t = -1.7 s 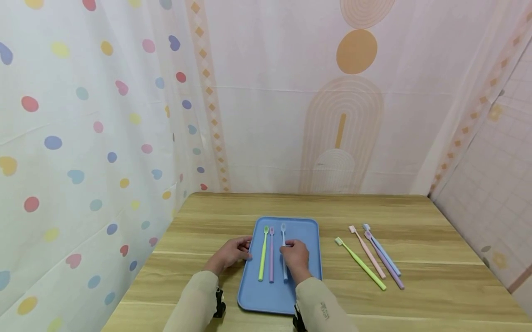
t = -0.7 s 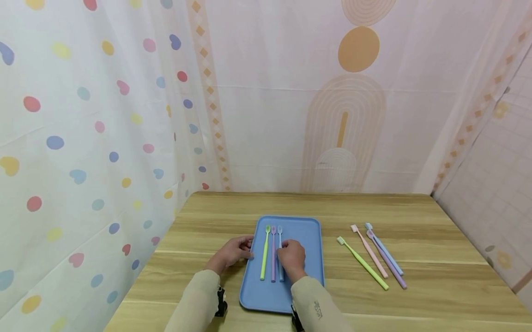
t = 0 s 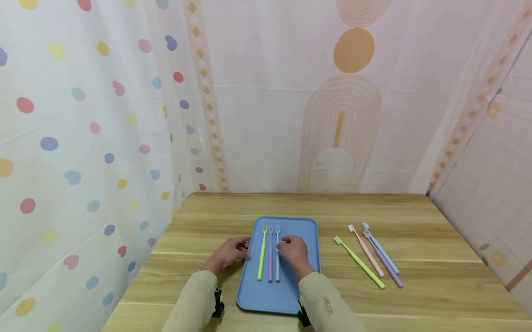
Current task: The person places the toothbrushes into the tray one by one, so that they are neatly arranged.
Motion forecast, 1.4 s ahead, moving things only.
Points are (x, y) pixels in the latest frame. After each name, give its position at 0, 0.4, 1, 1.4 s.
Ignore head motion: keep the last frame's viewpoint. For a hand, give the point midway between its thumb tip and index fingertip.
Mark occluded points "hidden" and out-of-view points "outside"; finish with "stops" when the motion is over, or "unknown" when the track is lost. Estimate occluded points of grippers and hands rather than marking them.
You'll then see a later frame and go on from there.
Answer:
right hand: (268, 241) (270, 237) (291, 227) unknown

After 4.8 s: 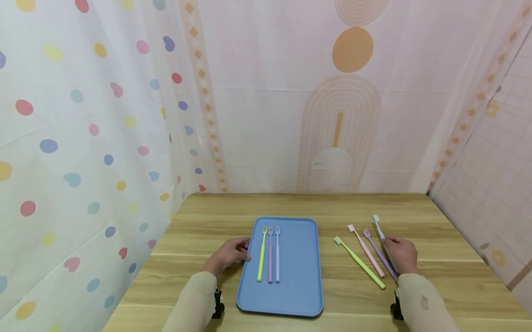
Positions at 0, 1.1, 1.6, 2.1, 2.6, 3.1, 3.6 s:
light blue toothbrush: (384, 242) (379, 233) (363, 227) (349, 229) (334, 230) (318, 235) hidden
right hand: (370, 238) (365, 230) (348, 225) (333, 226) (318, 226) (303, 230) unknown

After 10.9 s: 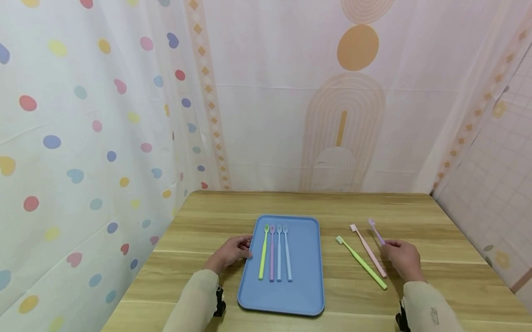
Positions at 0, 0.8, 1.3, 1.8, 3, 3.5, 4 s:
purple toothbrush: (386, 248) (364, 237) (347, 235) (332, 238) (299, 250) (297, 252) (295, 252)
right hand: (369, 244) (349, 234) (333, 234) (318, 234) (287, 244) (283, 248) (283, 248)

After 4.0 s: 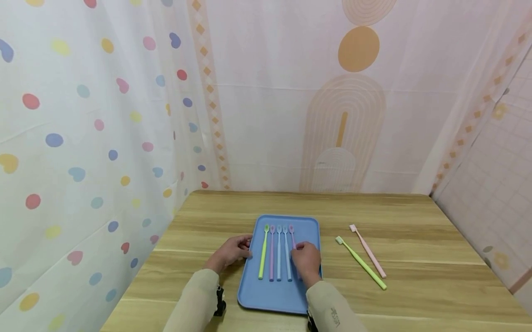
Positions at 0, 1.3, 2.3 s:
right hand: (283, 248) (353, 233) unknown

